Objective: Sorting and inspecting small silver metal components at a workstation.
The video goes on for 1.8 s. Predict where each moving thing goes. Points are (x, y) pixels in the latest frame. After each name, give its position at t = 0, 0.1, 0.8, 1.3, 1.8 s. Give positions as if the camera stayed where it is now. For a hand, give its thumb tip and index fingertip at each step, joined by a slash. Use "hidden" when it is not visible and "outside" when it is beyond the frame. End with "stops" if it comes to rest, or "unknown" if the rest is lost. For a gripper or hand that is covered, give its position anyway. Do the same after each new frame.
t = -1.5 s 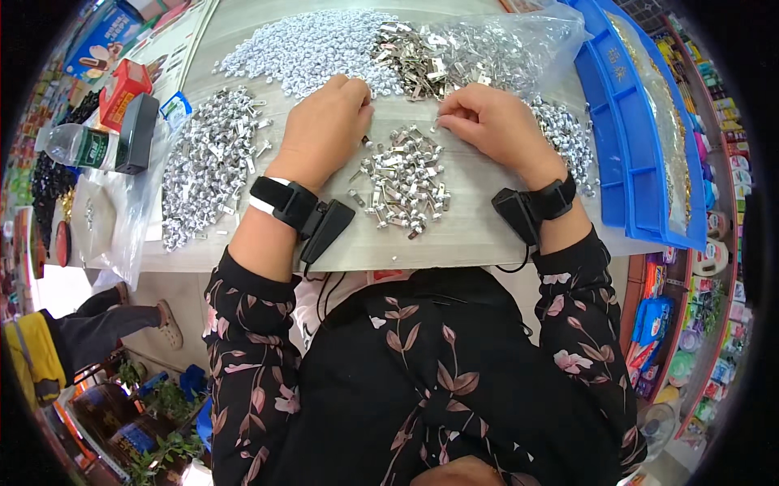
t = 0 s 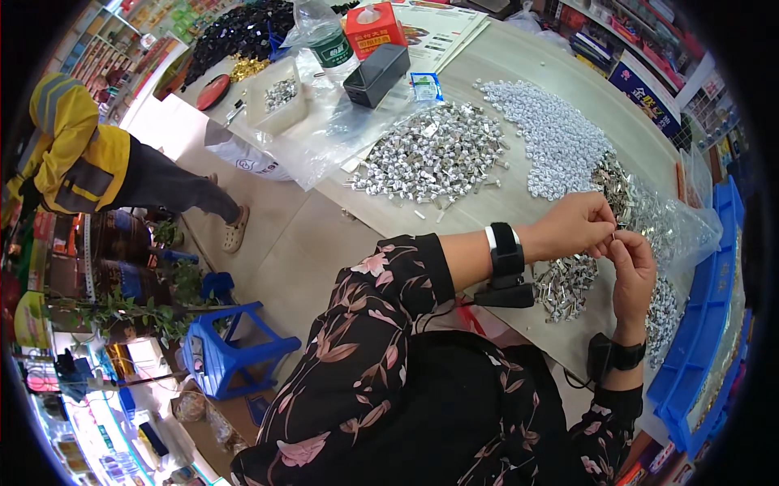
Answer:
left hand: (614, 230)/(609, 229) (615, 234)/(608, 229) (610, 235)/(600, 232) (611, 203)/(607, 206) (391, 481)/(460, 451)
right hand: (618, 244)/(615, 234) (615, 243)/(612, 234) (601, 257)/(600, 252) (608, 251)/(605, 245) (677, 273)/(682, 248)

